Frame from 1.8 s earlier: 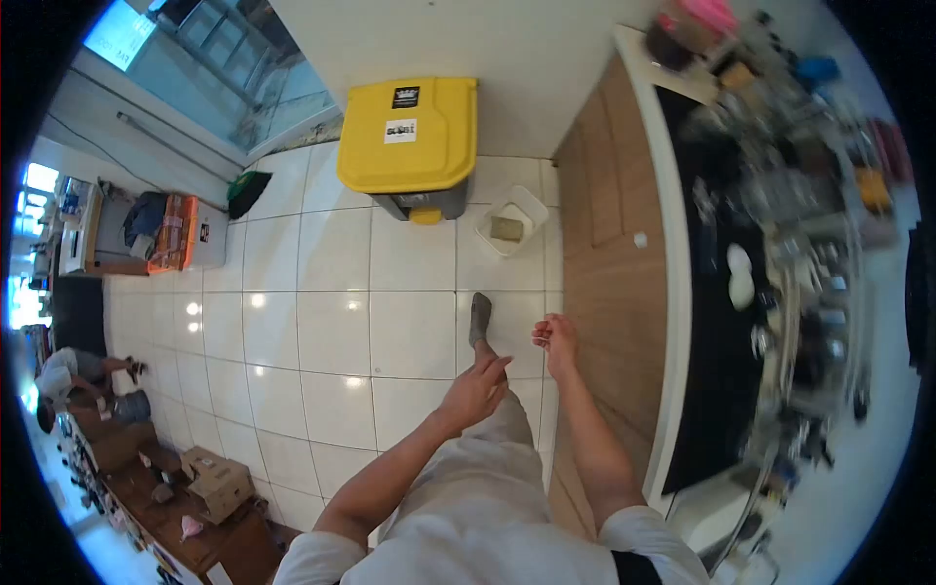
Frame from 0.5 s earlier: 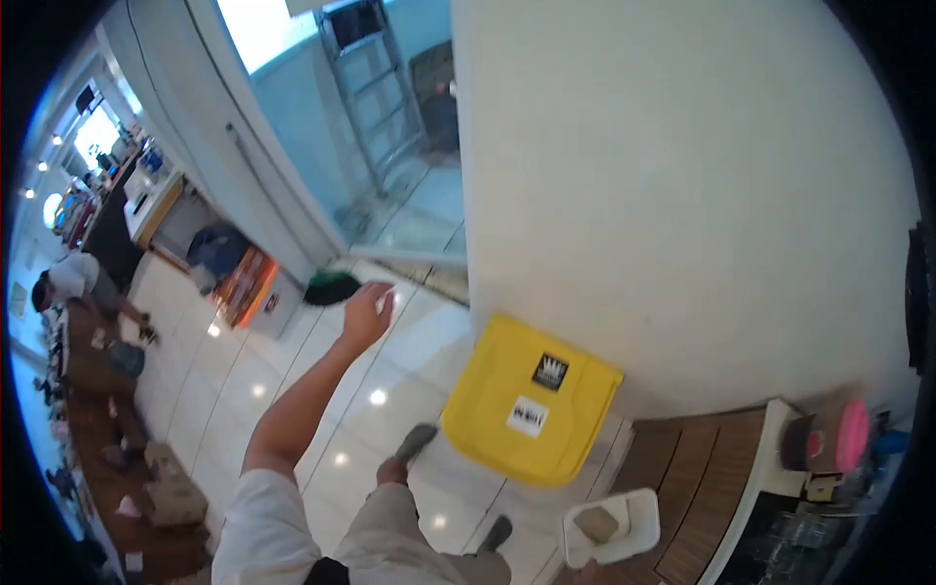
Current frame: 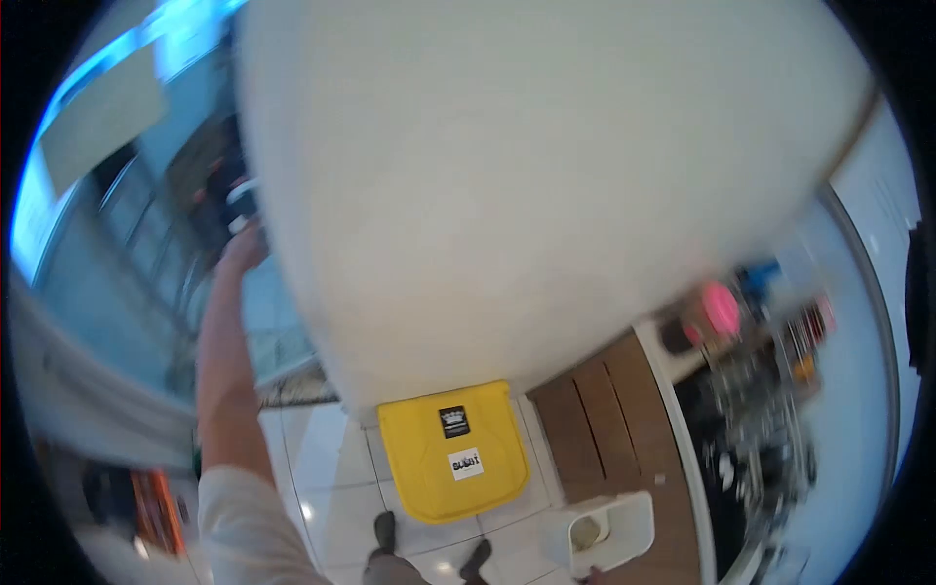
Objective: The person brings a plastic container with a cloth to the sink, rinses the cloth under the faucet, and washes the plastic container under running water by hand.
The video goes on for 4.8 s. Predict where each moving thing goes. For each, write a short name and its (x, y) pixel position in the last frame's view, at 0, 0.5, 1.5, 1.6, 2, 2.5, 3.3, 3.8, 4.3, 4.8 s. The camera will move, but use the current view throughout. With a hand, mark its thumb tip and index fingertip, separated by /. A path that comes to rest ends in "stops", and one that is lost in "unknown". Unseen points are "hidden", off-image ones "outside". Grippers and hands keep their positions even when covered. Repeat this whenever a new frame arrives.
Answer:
white plastic container: (601, 534) (608, 578) outside outside outside outside outside outside outside outside
beige cloth: (585, 532) (590, 569) outside outside outside outside outside outside outside outside
glass door with white frame: (154, 219) (180, 283) (214, 288) (200, 390) stops
left hand: (256, 240)/(258, 219) (264, 285)/(263, 272) (269, 377)/(257, 347) (294, 416)/(281, 389) outside outside outside outside outside outside
right hand: (586, 559)/(584, 556) outside outside outside outside outside outside outside outside outside

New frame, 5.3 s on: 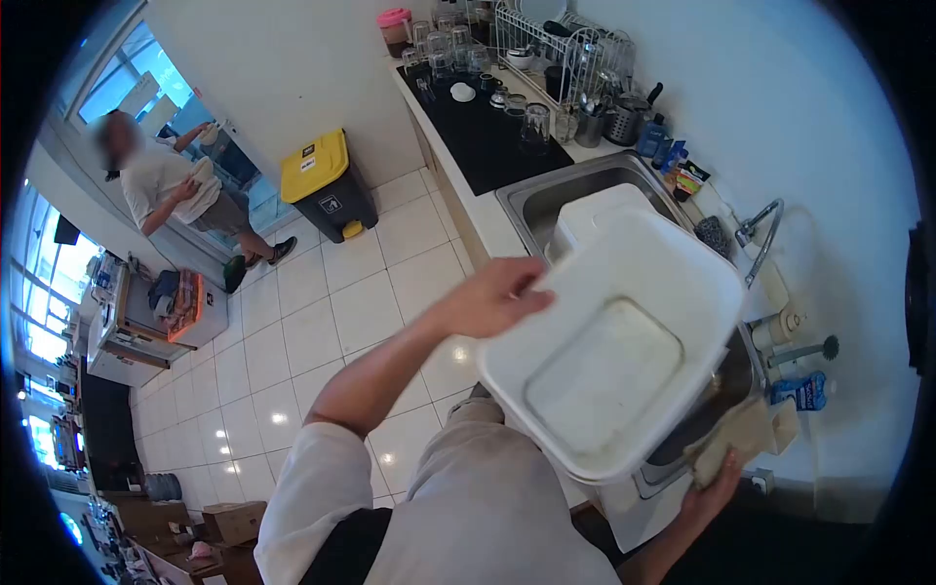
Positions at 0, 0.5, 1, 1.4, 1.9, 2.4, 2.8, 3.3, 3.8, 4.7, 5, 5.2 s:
white plastic container: (611, 344) (713, 461) (716, 438) (713, 381) (680, 373) stops
beige cloth: (730, 440) (776, 520) (776, 530) (780, 484) (706, 397) (688, 362) (684, 358) (677, 373) (687, 366) (673, 372) (696, 366) (695, 368)
left hand: (549, 302)/(537, 297) (687, 429)/(674, 419) (695, 399)/(684, 395) (697, 347)/(689, 343) (660, 348)/(657, 336) (764, 262)/(774, 248) (754, 262)/(758, 250) (745, 317)/(745, 293) (694, 351)/(694, 348) (704, 339)/(699, 337) (712, 333)/(713, 327) (701, 340)/(703, 335)
right hand: (732, 458)/(734, 446) (767, 539)/(765, 526) (773, 543)/(775, 532) (779, 496)/(780, 489) (699, 406)/(712, 405) (684, 377)/(698, 375) (679, 370)/(687, 370) (691, 341)/(704, 340) (695, 353)/(695, 352) (676, 369)/(677, 367) (677, 366)/(672, 365) (697, 368)/(685, 357)

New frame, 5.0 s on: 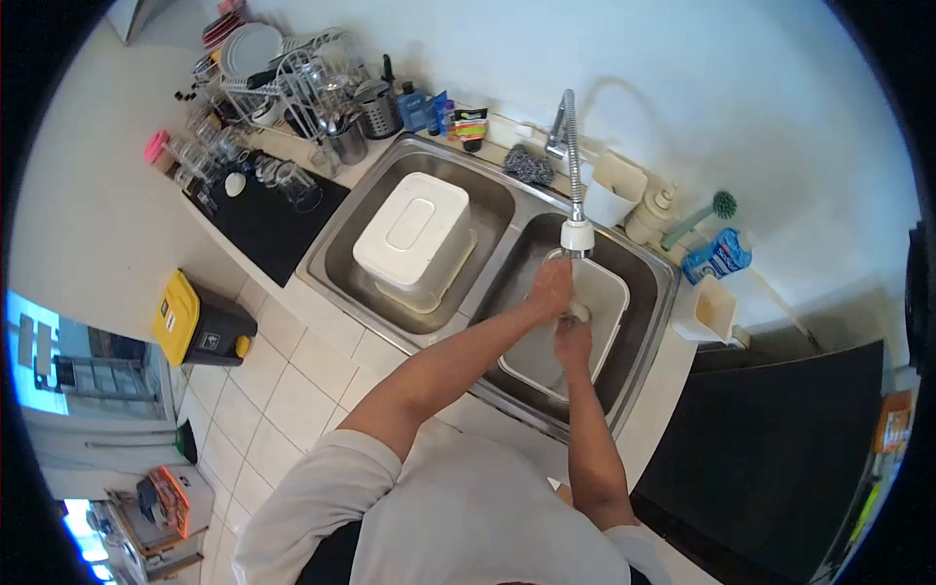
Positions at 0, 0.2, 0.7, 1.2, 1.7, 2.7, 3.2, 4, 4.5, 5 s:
beige cloth: (575, 313) (574, 316) (561, 316) (567, 328) (576, 314) (555, 322) (572, 316) (572, 313) (569, 312) (554, 340)
left hand: (569, 276)/(567, 269) (561, 290)/(561, 283) (566, 313)/(558, 316) (569, 296)/(571, 307) (574, 325)/(574, 315) (561, 310)/(557, 306) (567, 282)/(567, 283) (569, 322)/(566, 309) (561, 310)/(559, 313) (575, 279)/(572, 282)
right hand: (556, 323)/(554, 320) (579, 311)/(560, 307) (568, 302)/(560, 309) (554, 330)/(564, 329) (579, 307)/(565, 308) (560, 302)/(551, 318) (572, 308)/(575, 308) (579, 294)/(572, 302) (573, 303)/(570, 314) (565, 326)/(559, 327)

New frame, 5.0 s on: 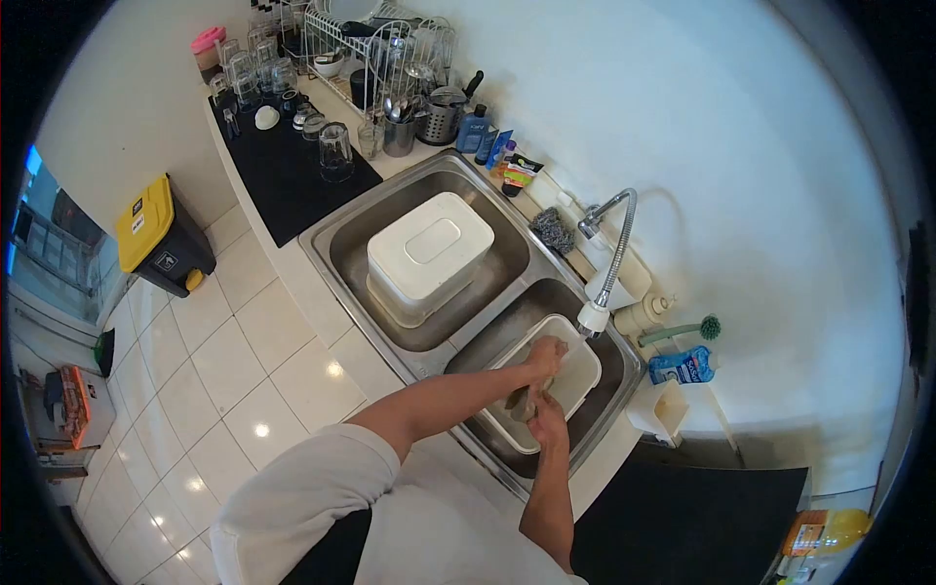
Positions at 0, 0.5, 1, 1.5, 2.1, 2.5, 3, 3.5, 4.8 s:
beige cloth: (526, 395) (536, 364) (539, 372) (537, 385) (547, 370) (544, 374) (542, 384) (588, 440) hidden
left hand: (564, 348)/(559, 350) (557, 383)/(554, 381) (537, 358)/(553, 371) (546, 338)/(550, 354) (535, 376)/(550, 369) (536, 377)/(531, 376) (526, 388)/(527, 384) (534, 382)/(547, 365) (558, 399)/(556, 389)
right hand: (540, 386)/(533, 384) (552, 360)/(539, 358) (547, 364)/(538, 370) (558, 375)/(547, 372) (527, 378)/(531, 375) (532, 386)/(541, 385) (536, 395)/(545, 390) (583, 449)/(599, 448) (597, 342)/(622, 323)

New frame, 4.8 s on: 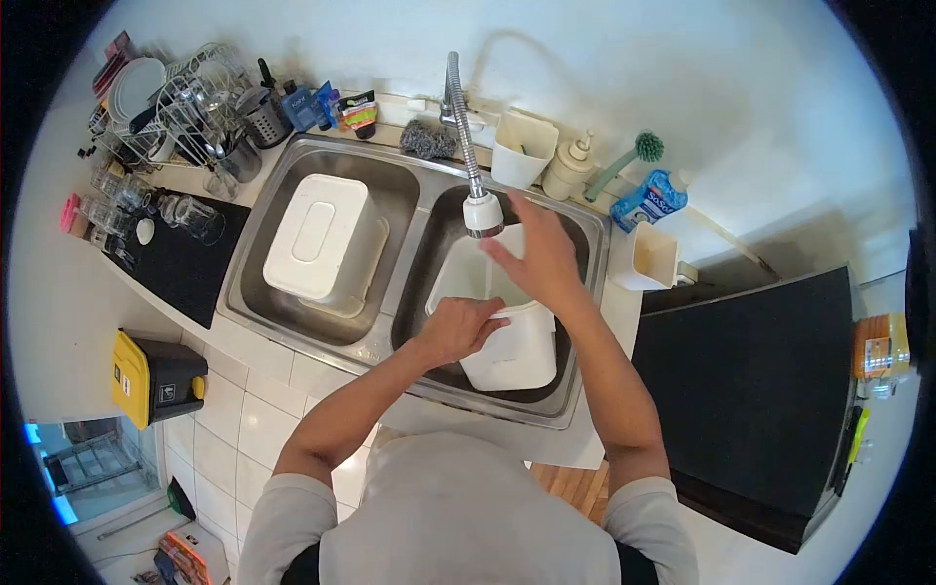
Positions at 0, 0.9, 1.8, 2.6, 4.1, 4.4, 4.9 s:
white plastic container: (493, 310) (488, 316) (473, 318) (481, 298) (487, 300) stops
flexible faucet with white spray head: (464, 132) (486, 114) (484, 120) stops
small scrubbing sponge: hidden hidden hidden hidden (623, 257) (545, 267) (463, 279)
left hand: (500, 320)/(494, 309) (415, 266)/(423, 278) (470, 346)/(457, 322) (496, 369)/(488, 351) (440, 303)/(432, 272) stops
right hand: (494, 240)/(515, 202) (513, 202)/(522, 168) (506, 209)/(521, 174) (500, 131)/(501, 120) (616, 257)/(622, 241) (478, 300)/(479, 296) (463, 291)/(461, 280)

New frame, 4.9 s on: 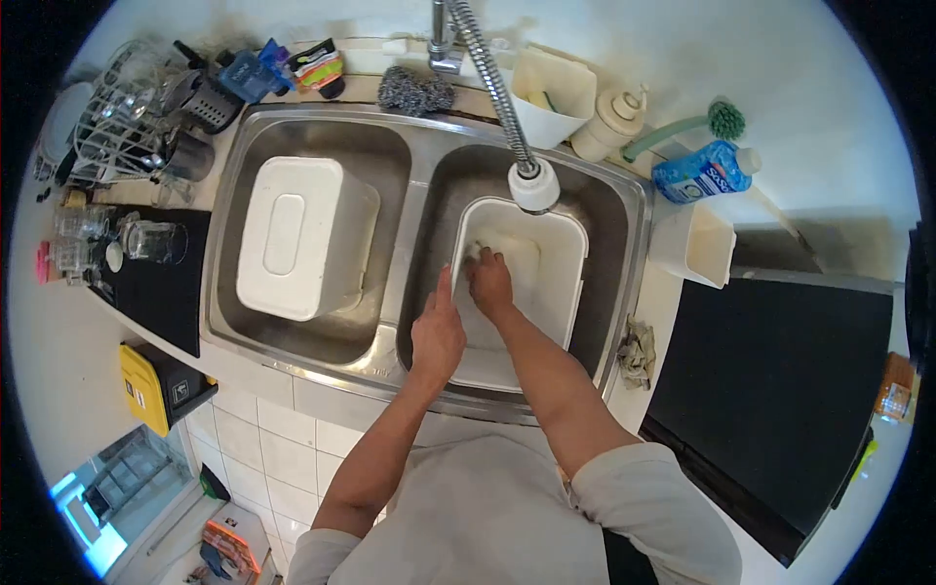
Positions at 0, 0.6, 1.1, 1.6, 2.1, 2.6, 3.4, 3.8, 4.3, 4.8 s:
white plastic container: (513, 294) (517, 294) (515, 294) (517, 297) (516, 294) (517, 297) (519, 297) (524, 300) (523, 318) (525, 330)
small scrubbing sponge: (475, 256) (475, 254) (511, 238) (529, 288) (475, 243) (458, 327) (464, 342) hidden hidden hidden
left hand: (452, 311)/(444, 268) (452, 309)/(445, 268) (450, 310)/(442, 269) (453, 313)/(446, 271) (453, 308)/(446, 267) (455, 305)/(451, 268) (456, 306)/(453, 267) (459, 305)/(458, 266) (468, 326)/(477, 279) (465, 331)/(482, 287)
right hand: (476, 271)/(473, 257) (470, 271)/(471, 261) (498, 253)/(511, 243) (507, 293)/(510, 292) (470, 255)/(469, 249) (460, 339)/(466, 337) (455, 335)/(464, 340) (512, 353)/(514, 346) (532, 282)/(535, 282) (496, 343)/(501, 341)

